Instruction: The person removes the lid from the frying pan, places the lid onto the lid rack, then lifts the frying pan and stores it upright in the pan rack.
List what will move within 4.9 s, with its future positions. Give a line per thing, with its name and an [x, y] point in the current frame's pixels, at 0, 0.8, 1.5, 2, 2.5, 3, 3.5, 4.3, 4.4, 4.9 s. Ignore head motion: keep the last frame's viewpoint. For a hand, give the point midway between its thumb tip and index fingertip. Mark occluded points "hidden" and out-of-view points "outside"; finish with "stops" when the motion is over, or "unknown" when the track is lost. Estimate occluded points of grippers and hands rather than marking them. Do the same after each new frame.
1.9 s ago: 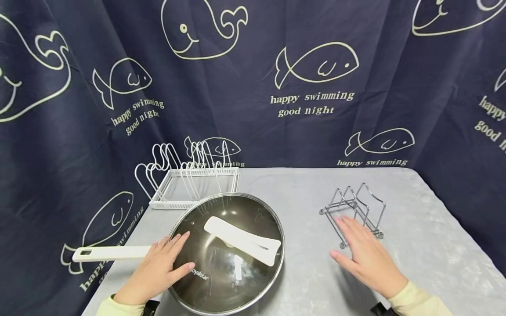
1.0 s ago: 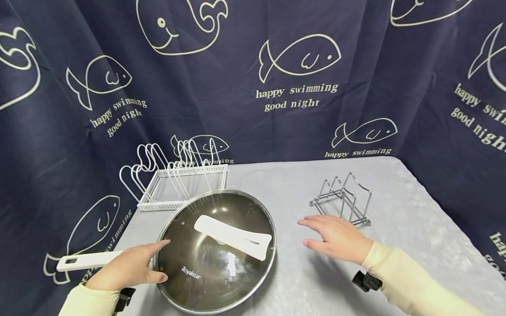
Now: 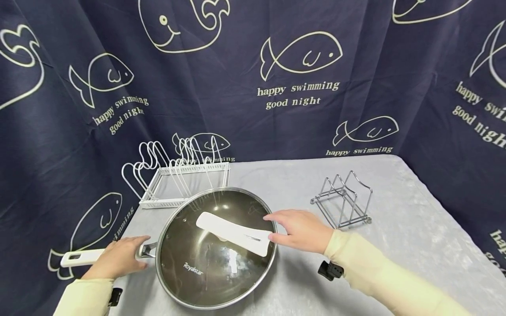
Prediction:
right hand: [272, 227] [249, 236] [242, 236] [241, 240] [248, 243] stops

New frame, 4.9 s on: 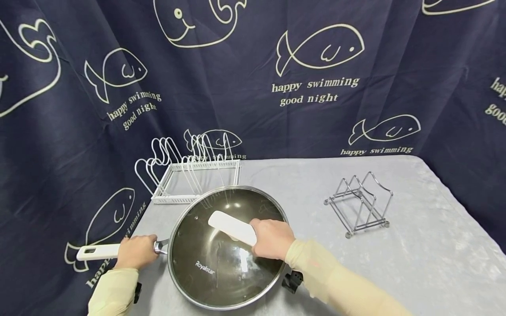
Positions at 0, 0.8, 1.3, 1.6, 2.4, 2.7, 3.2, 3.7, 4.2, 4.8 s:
glass lid with white handle: [229, 246] [230, 245] [232, 241] [237, 239] [241, 235] [246, 231] [259, 227] [272, 222] [287, 215] [305, 203]
left hand: [157, 250] [157, 251] [157, 252] [157, 251] [158, 255] [160, 251] [171, 233] [184, 229] [199, 228] [213, 224]
right hand: [260, 244] [260, 242] [264, 239] [268, 236] [275, 234] [281, 231] [291, 227] [303, 221] [320, 217] [336, 209]

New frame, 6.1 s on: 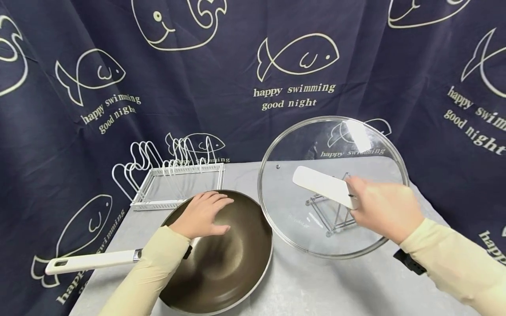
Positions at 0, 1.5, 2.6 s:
glass lid with white handle: [333, 188] [378, 178] [419, 169]
left hand: [235, 214] [263, 202] [288, 208]
right hand: [362, 195] [417, 193] [451, 179]

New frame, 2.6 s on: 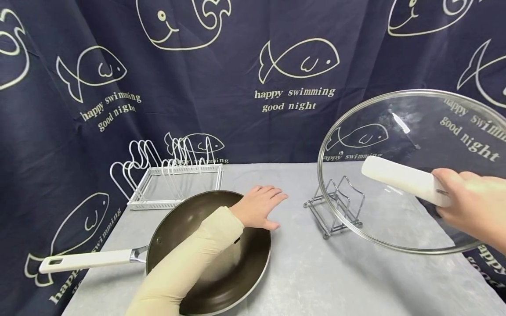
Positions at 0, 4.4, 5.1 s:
glass lid with white handle: [419, 173] [448, 179] [432, 185]
left hand: [287, 210] [338, 210] unknown
right hand: [451, 184] [473, 190] [456, 195]

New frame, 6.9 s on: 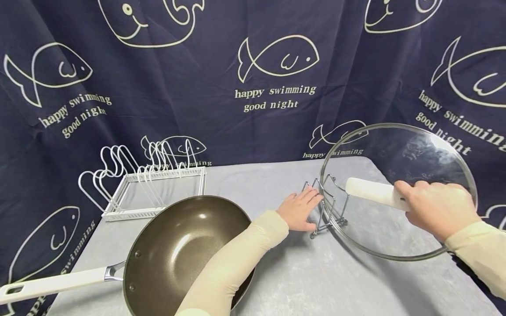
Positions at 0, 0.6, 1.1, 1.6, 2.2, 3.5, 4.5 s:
glass lid with white handle: [397, 191] [388, 184] [381, 179] [375, 176] stops
left hand: [324, 211] [324, 211] [324, 210] [324, 210] [325, 210] [317, 203] [260, 200]
right hand: [418, 201] [408, 190] [403, 184] [395, 181] [391, 178] [356, 180] [293, 210]

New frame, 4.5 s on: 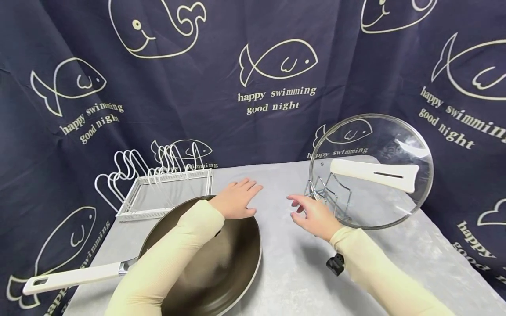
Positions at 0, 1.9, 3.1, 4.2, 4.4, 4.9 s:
dark frying pan with white handle: [199, 257] [200, 257] [222, 241] [237, 226] stops
right hand: [294, 207] [259, 235] [276, 212] [292, 228] [292, 226] [293, 221]

